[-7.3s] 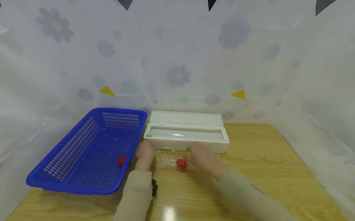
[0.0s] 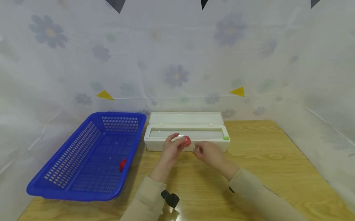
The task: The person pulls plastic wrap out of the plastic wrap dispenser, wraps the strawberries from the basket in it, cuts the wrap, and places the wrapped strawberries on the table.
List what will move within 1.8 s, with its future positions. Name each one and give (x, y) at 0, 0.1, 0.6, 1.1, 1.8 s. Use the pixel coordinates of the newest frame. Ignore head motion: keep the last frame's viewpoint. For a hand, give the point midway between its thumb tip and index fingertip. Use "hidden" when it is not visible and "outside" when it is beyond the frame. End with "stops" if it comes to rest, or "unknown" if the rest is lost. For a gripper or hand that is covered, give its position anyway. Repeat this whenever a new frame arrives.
sheet of clear plastic wrap: (190, 144) (192, 145) (191, 142) (188, 135) (188, 137)
right hand: (195, 149) (196, 147) (196, 139) (187, 134) (189, 137)

